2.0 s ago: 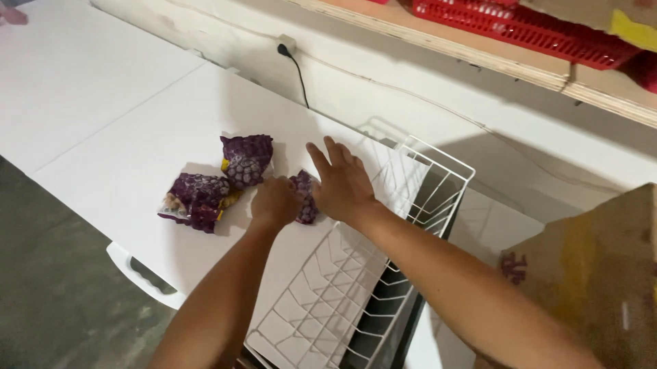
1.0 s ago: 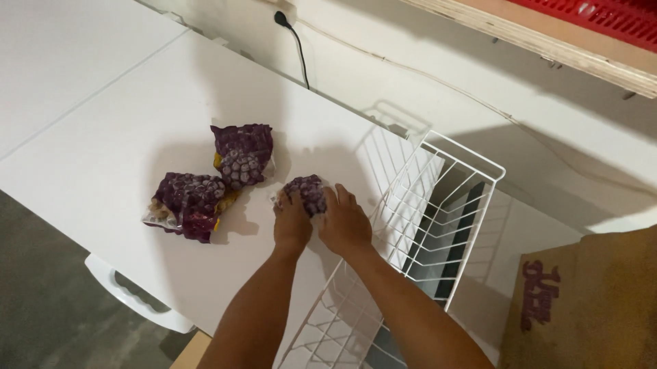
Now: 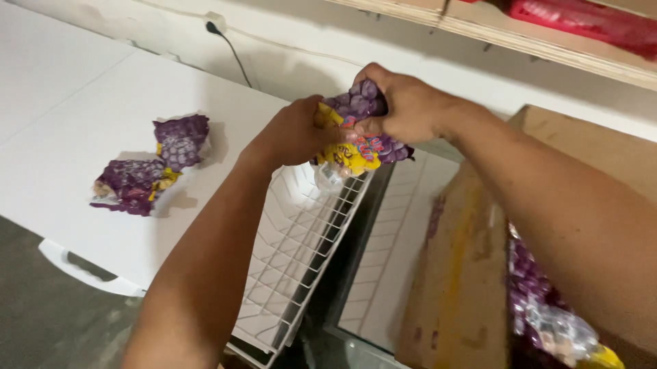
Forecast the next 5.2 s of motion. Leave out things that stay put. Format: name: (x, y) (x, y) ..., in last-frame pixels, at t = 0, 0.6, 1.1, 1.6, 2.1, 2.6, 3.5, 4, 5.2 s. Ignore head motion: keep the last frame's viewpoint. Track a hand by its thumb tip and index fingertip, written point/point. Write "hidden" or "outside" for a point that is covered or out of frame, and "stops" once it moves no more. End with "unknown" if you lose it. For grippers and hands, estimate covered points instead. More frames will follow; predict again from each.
purple and yellow meatball bag: (354, 131) (584, 216) outside outside outside outside outside stops
left hand: (353, 139)/(332, 120) (556, 156)/(522, 148) (575, 316)/(538, 294) (554, 357)/(530, 320) outside/(563, 367) outside/(584, 366) (467, 247)/(463, 208) (285, 178)/(277, 167) (183, 188)/(194, 198)
right hand: (356, 138)/(359, 91) (656, 162)/(639, 156) (606, 350)/(569, 315) (625, 345)/(644, 329) outside outside (487, 225)/(488, 176) (292, 173)/(280, 139) (209, 205)/(195, 167)

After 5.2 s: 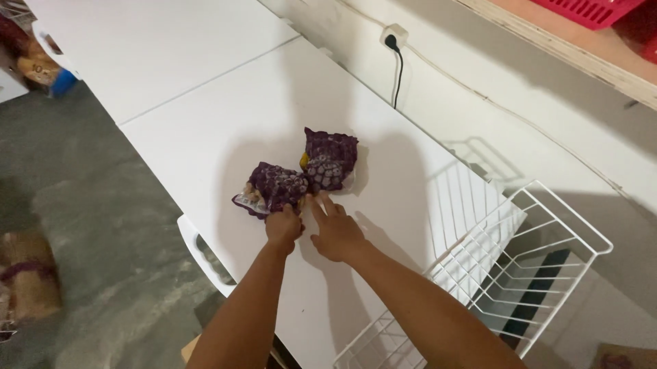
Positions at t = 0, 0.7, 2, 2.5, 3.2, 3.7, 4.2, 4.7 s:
purple and yellow meatball bag: (273, 189) (375, 165) outside hidden hidden outside outside outside
left hand: (290, 206)/(297, 217) (356, 155)/(353, 162) outside outside outside outside outside outside
right hand: (314, 242)/(311, 196) (374, 184)/(374, 180) outside unknown

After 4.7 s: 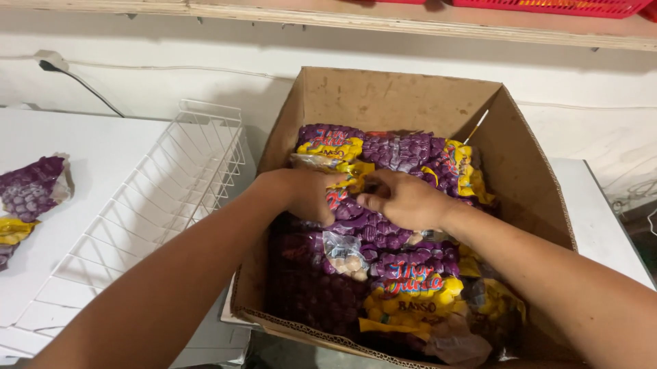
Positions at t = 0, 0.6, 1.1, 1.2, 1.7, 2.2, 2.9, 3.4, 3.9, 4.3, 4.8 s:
purple and yellow meatball bag: (344, 190) (360, 180) (340, 174) stops
purple and yellow meatball bag: (10, 240) (10, 240) (10, 240) (10, 240) (10, 240) (10, 240) (10, 240) (70, 204) (87, 147) (159, 112) (318, 124)
left hand: (323, 226)/(346, 181) (361, 211)/(357, 156) (355, 180)/(349, 141) (341, 165)/(339, 130) (156, 134)/(142, 100) (27, 169)/(8, 157) (78, 260)/(37, 240) (65, 228)/(36, 214) (35, 146)/(67, 169) (131, 100)/(162, 129) (288, 92)/(287, 127)
right hand: (360, 207)/(369, 184) (375, 183)/(378, 153) (373, 159)/(389, 122) (351, 153)/(365, 109) (155, 126)/(139, 81) (45, 179)/(19, 144) (54, 229)/(17, 205) (48, 209)/(64, 221) (84, 108)/(119, 136) (156, 74)/(169, 94) (345, 77)/(372, 115)

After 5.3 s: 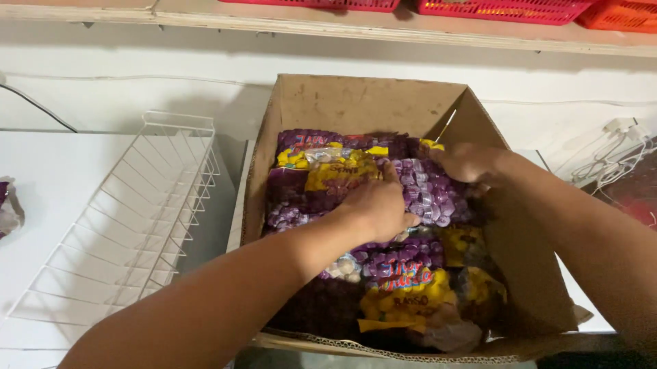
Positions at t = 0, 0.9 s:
purple and yellow meatball bag: (429, 190) (420, 219)
left hand: (423, 218)/(386, 160) (392, 204)/(372, 169)
right hand: (427, 150)/(442, 167) (390, 169)/(394, 148)

